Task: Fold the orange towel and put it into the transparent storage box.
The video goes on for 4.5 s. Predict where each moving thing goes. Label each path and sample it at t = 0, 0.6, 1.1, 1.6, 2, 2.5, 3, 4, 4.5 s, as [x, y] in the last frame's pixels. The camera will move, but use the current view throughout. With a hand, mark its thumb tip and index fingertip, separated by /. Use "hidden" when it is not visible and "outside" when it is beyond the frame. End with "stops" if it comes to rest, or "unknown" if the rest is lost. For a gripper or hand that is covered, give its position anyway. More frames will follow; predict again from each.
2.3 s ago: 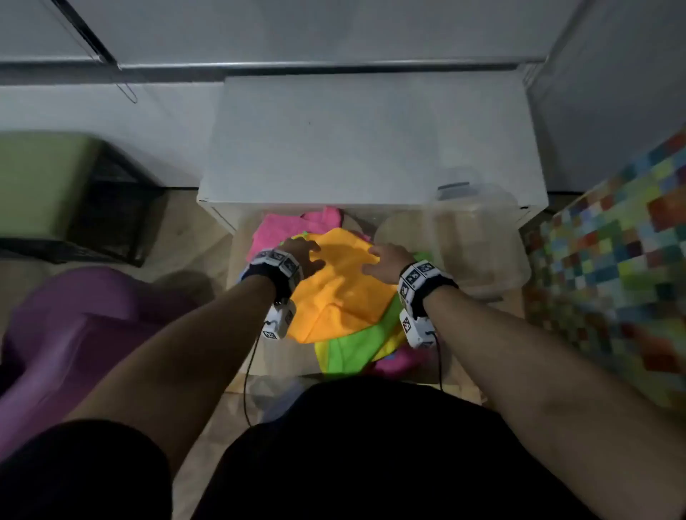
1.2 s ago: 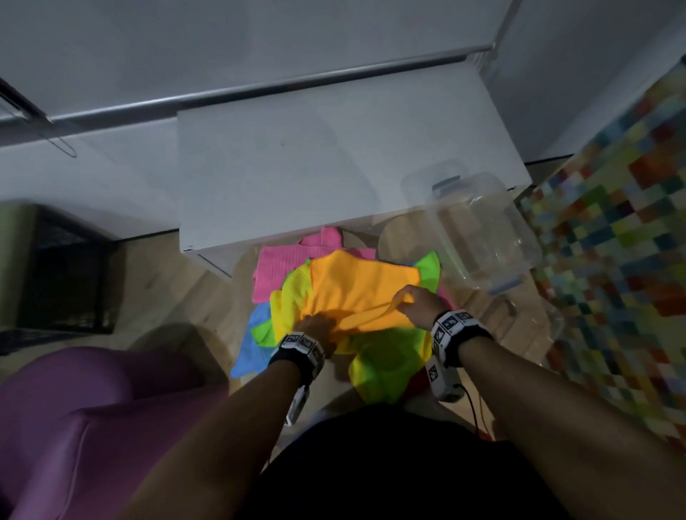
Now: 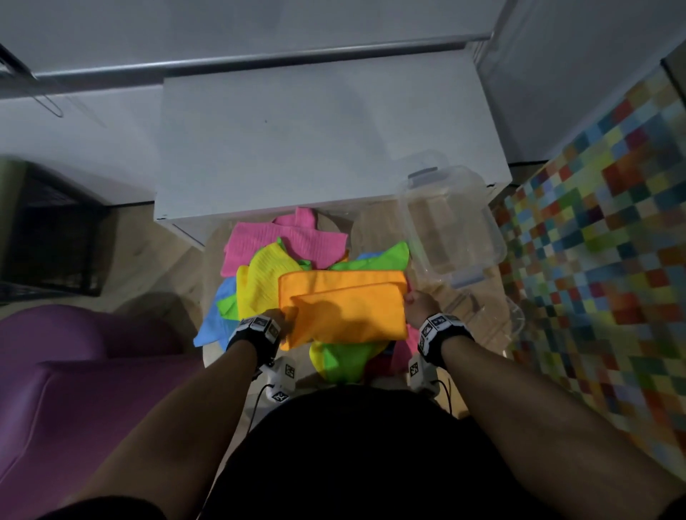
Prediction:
orange towel: [344, 309] [343, 303] [344, 302] [344, 302] [341, 300] [341, 300] [339, 287] [334, 239] [319, 303]
left hand: [295, 312]/[286, 329] [295, 311]/[275, 303] [291, 321]/[273, 321] [281, 316]/[276, 312] [276, 320]/[269, 315] [288, 318]/[276, 324] [278, 284]/[273, 280] [247, 204]/[246, 215] [244, 274]/[239, 279]
right hand: [408, 301]/[405, 303] [408, 292]/[406, 290] [396, 304]/[413, 295] [402, 321]/[416, 311] [409, 316]/[412, 313] [409, 321]/[404, 318] [408, 291]/[403, 283] [422, 197]/[419, 203] [401, 261]/[404, 278]

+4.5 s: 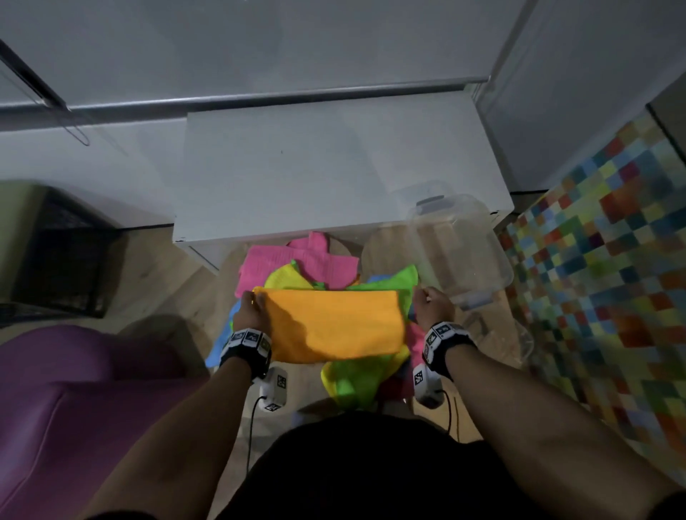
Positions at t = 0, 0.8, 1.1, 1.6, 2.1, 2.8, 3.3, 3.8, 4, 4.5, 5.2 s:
orange towel: [333, 324] [320, 331] [320, 329] [354, 317] [355, 318] [373, 291] [374, 287] [378, 286] [376, 280] [359, 282] [396, 296]
left hand: [261, 294]/[256, 299] [279, 302]/[270, 301] [286, 298]/[280, 298] [354, 298]/[354, 291] [357, 292]/[352, 288] [348, 293]/[347, 271] [355, 270]/[344, 266] [353, 265]/[339, 268] [348, 261]/[334, 250] [333, 262]/[327, 269] [330, 304]/[319, 309]
right hand: [413, 282]/[415, 300] [364, 311]/[374, 309] [354, 303]/[360, 305] [365, 287]/[362, 287] [362, 286]/[361, 285] [383, 267]/[382, 271] [395, 254]/[397, 258] [401, 247]/[400, 245] [398, 244]/[397, 242] [373, 259]/[374, 267] [409, 286]/[415, 281]

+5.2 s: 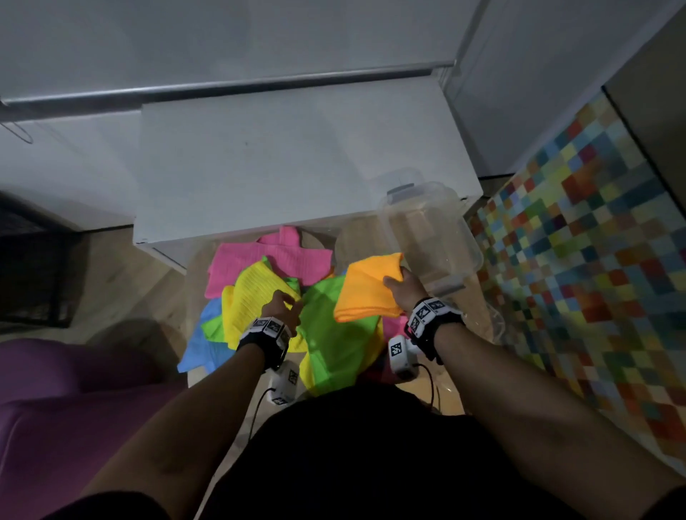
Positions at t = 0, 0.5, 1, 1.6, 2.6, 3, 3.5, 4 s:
orange towel: [369, 287] [373, 332] [368, 316] [384, 311] [399, 341] [412, 326] [419, 321] [384, 337]
green towel: [337, 327] [337, 311] [333, 289] [294, 269] [273, 277] stops
yellow towel: [373, 345] hidden hidden [316, 303] [302, 295] stops
pink towel: [392, 330] [392, 330] [392, 330] [342, 301] [352, 312] [335, 301] [326, 308] [326, 308]
blue towel: hidden [354, 262] [354, 262] [318, 321] [296, 318] stops
left hand: [303, 300]/[292, 305] [343, 345]/[304, 339] [333, 328]/[309, 322] [271, 290]/[255, 286] [349, 339]/[347, 306] [334, 326]/[325, 291] [402, 322]/[384, 289] [365, 326]/[354, 314]
right hand: [381, 277]/[387, 271] [379, 325]/[384, 332] [380, 307]/[386, 308] [405, 300]/[405, 311] [412, 318]/[414, 334] [424, 309]/[423, 319] [433, 304]/[433, 318] [401, 320]/[405, 312]

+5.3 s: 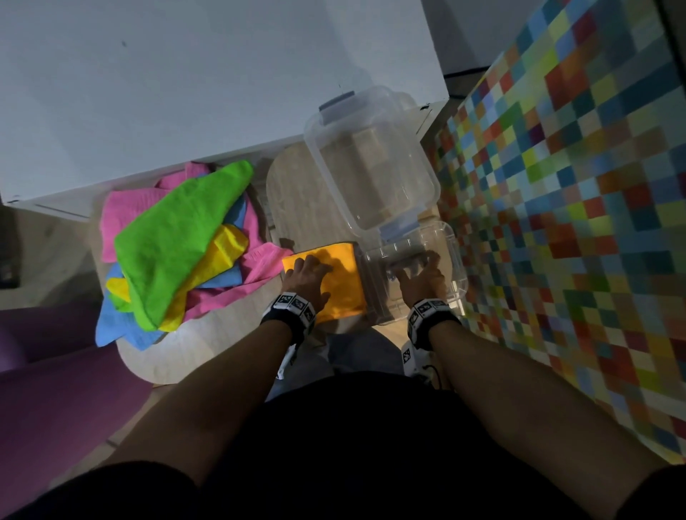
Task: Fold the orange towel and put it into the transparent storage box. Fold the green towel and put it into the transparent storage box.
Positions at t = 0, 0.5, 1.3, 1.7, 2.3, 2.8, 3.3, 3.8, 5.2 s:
orange towel: [329, 282] [329, 282] [333, 290] [333, 290] [338, 294] [324, 296] [333, 289] stops
green towel: [174, 238] [174, 238] [174, 238] [174, 238] [174, 238] [174, 238] [174, 233] [147, 230] [167, 201]
transparent storage box: [372, 163] [372, 163] [392, 166] [403, 168] stops
yellow towel: [218, 255] [218, 255] [218, 255] [218, 255] [218, 255] [205, 242] [99, 306] stops
pink towel: [255, 266] [255, 266] [255, 266] [255, 266] [255, 266] [255, 266] [250, 265] [246, 278] [246, 278]

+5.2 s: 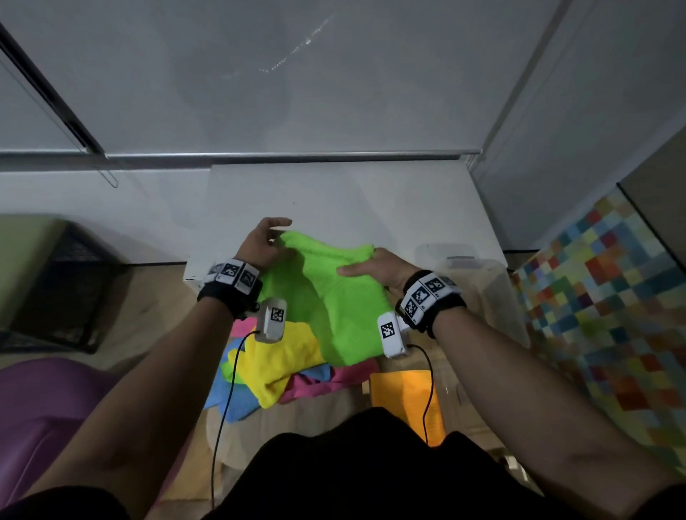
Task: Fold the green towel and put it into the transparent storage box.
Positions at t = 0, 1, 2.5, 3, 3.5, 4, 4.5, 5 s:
green towel: [330, 295] [353, 280] [323, 287] [320, 284] [324, 270] [329, 303] [302, 329] [292, 353]
left hand: [290, 251]/[288, 226] [300, 273]/[308, 274] [259, 251]/[246, 257] [262, 278]/[261, 260] [258, 258]/[252, 257] [247, 278]/[248, 296] [232, 326]/[230, 330] [216, 339]/[218, 347]
right hand: [338, 273]/[338, 270] [366, 249]/[357, 245] [382, 268]/[389, 260] [385, 258]/[386, 256] [390, 260]/[396, 256] [385, 263]/[390, 269] [357, 306]/[357, 304] [349, 327]/[352, 331]

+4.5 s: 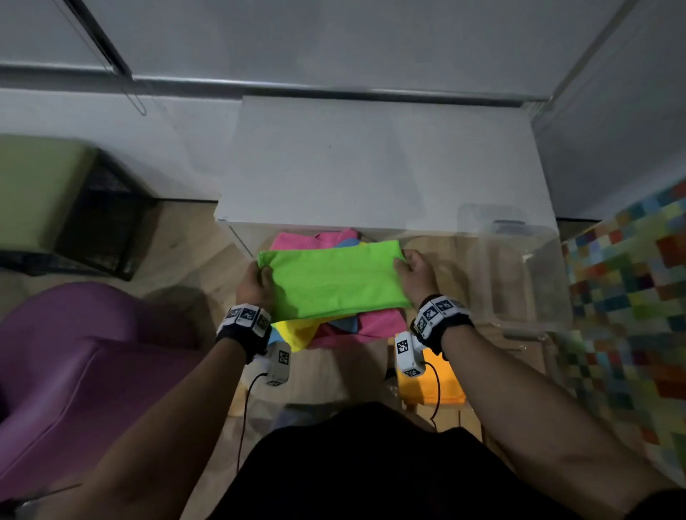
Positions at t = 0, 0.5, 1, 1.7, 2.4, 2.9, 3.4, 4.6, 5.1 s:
green towel: [334, 280] [319, 300] [326, 292] [330, 293] [342, 277] [337, 276] [345, 280] [369, 284] [356, 275]
left hand: [267, 271]/[265, 275] [250, 282]/[251, 290] [274, 278]/[265, 289] [269, 281]/[264, 288] [332, 268]/[334, 255] [331, 266]/[341, 256] [343, 280]/[318, 247] [340, 271]/[331, 276] [346, 267]/[342, 265]
right hand: [395, 264]/[394, 261] [383, 283]/[385, 287] [390, 275]/[393, 284] [391, 272]/[394, 276] [345, 252]/[349, 252] [350, 249]/[346, 251] [337, 263]/[338, 259] [385, 236]/[383, 251] [394, 234]/[386, 239]

